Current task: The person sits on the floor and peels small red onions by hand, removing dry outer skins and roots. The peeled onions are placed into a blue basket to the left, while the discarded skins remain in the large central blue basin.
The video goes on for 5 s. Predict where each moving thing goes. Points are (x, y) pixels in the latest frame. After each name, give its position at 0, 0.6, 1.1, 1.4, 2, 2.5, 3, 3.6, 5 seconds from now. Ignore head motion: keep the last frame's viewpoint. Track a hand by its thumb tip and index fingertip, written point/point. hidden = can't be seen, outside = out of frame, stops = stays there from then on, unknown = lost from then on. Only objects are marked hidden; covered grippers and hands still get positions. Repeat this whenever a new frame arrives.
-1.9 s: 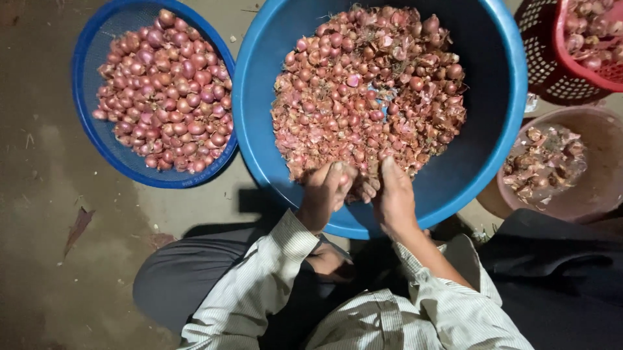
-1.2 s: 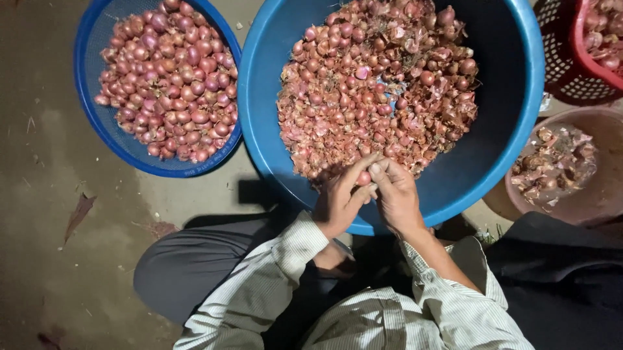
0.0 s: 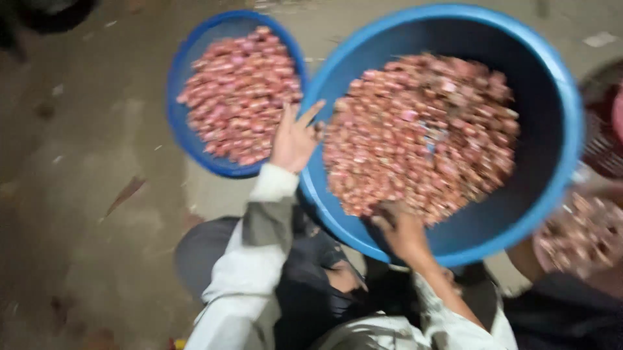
left hand: (290, 108)/(304, 108) (441, 204)/(458, 185) (406, 197)/(407, 197) (426, 156)/(437, 153) (403, 175)/(395, 177) (406, 158)/(409, 146) (437, 144)/(432, 142) (434, 134)/(437, 127) (388, 185)/(402, 181)
right hand: (374, 220)/(376, 209) (356, 239)/(360, 236) (348, 235)/(350, 225) (346, 236)/(352, 227) (343, 235)/(347, 220) (350, 234)/(355, 223) (350, 227)/(355, 220) (366, 210)/(368, 210) (411, 186)/(398, 183)

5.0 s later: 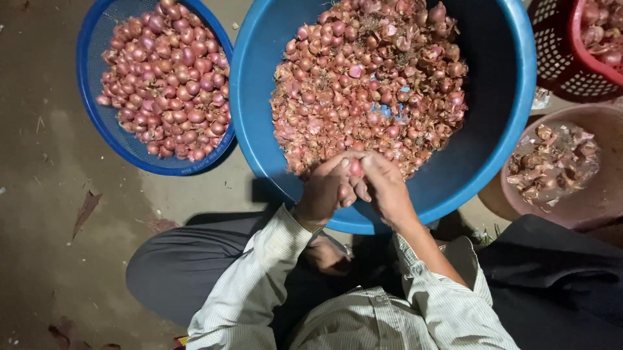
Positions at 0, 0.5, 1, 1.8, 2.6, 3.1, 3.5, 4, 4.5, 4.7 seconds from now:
small red onion: hidden hidden hidden hidden hidden hidden hidden (377, 136) (361, 159) (370, 165)
left hand: (346, 160)/(362, 152) (349, 160)/(357, 155) (347, 160)/(353, 145) (400, 152)/(429, 123) (353, 121)/(365, 116) (372, 151)/(381, 132) (370, 170)/(374, 162) (372, 134)/(377, 127) (356, 147)/(356, 156) (366, 149)/(366, 149)
right hand: (370, 157)/(356, 156) (360, 160)/(351, 171) (359, 166)/(356, 165) (333, 192)/(335, 189) (328, 203)/(327, 193) (328, 201)/(327, 190) (326, 200)/(333, 211) (328, 194)/(332, 191) (375, 154)/(363, 151) (385, 149)/(367, 162)

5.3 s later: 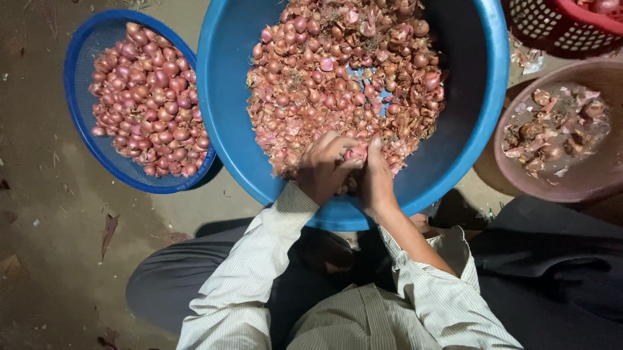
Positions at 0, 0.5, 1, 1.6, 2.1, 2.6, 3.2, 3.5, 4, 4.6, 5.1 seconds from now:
small red onion: hidden hidden hidden hidden hidden hidden hidden (365, 104) (352, 145) (336, 158) (339, 167)
left hand: (365, 162)/(359, 146) (392, 123)/(398, 110) (381, 136)/(393, 118) (385, 103)/(397, 78) (361, 87)/(369, 83) (385, 106)/(381, 95) (414, 82)/(409, 82) (364, 94)/(373, 91) (353, 154)/(354, 129) (339, 168)/(338, 144) (331, 164)/(345, 157)
right hand: (381, 135)/(356, 154) (338, 171)/(341, 173) (317, 190)/(332, 190) (319, 193)/(324, 186) (321, 192)/(318, 175) (323, 184)/(326, 179) (316, 189)/(327, 185) (362, 145)/(358, 145) (345, 158)/(353, 136) (346, 166)/(348, 146) (343, 175)/(351, 160)

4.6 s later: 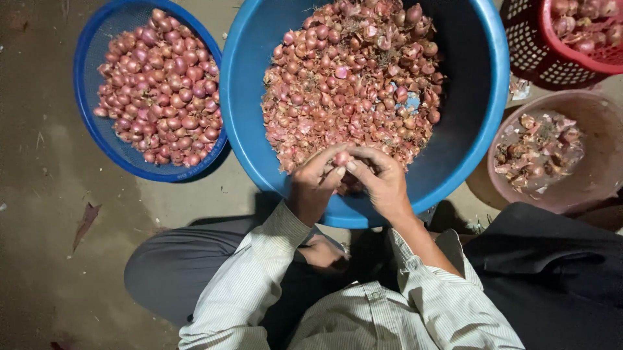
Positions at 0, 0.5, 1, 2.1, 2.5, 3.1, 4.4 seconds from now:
small red onion: (342, 158) (343, 167) (356, 165) (355, 158) (357, 158) hidden hidden
left hand: (344, 167)/(347, 144) (336, 163)/(350, 158) (339, 156)/(346, 155) (345, 160)/(350, 154) (347, 157)/(350, 152) (358, 162)/(356, 164) (347, 162)/(347, 158)
right hand: (349, 168)/(352, 149) (345, 176)/(353, 162) (348, 177)/(350, 145) (356, 162)/(360, 153) (361, 162)/(361, 149) (401, 134)/(388, 158) (356, 144)/(363, 135)

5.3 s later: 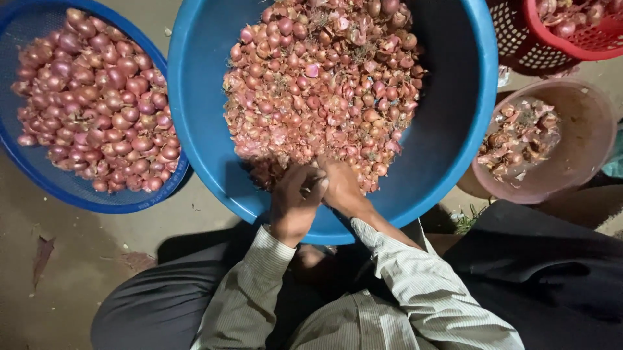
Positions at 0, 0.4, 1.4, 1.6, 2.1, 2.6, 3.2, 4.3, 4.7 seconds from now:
small red onion: hidden hidden (344, 141) (322, 158) (301, 177) (299, 188) (318, 190) (317, 194) hidden
left hand: (323, 178)/(322, 177) (330, 182)/(328, 177) (328, 183)/(324, 172) (321, 179)/(312, 157) (309, 181)/(302, 168) (287, 175)/(300, 156) (298, 185)/(319, 168) (325, 203)/(332, 171) (167, 160)/(185, 163)
right hand: (318, 180)/(319, 177) (366, 124)/(375, 114) (351, 124)/(342, 135) (329, 147)/(326, 155) (305, 156)/(307, 164) (304, 184)/(289, 177) (327, 182)/(321, 194) (324, 183)/(321, 195) (333, 172)/(334, 187)

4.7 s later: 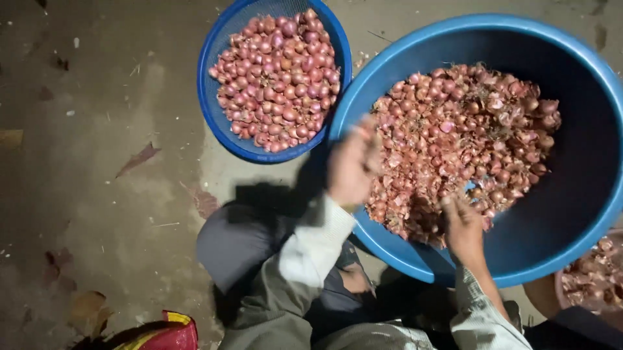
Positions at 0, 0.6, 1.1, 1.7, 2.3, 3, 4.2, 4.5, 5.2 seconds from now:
small red onion: hidden hidden hidden hidden (448, 165) (450, 208) (451, 202) (442, 202) (438, 203)
left hand: (361, 127)/(373, 134) (406, 159)/(414, 151) (430, 166)/(429, 162) (435, 169)/(435, 167) (437, 181)/(439, 155) (454, 215)/(468, 192) (446, 187)/(465, 187) (438, 178)/(444, 199) (426, 175)/(424, 208)
right hand: (443, 203)/(437, 215) (491, 184)/(519, 163) (428, 190)/(435, 175) (510, 167)/(505, 169) (460, 153)/(447, 167) (458, 197)/(452, 207) (465, 199)/(454, 208) (450, 204)/(447, 215) (461, 202)/(453, 218)

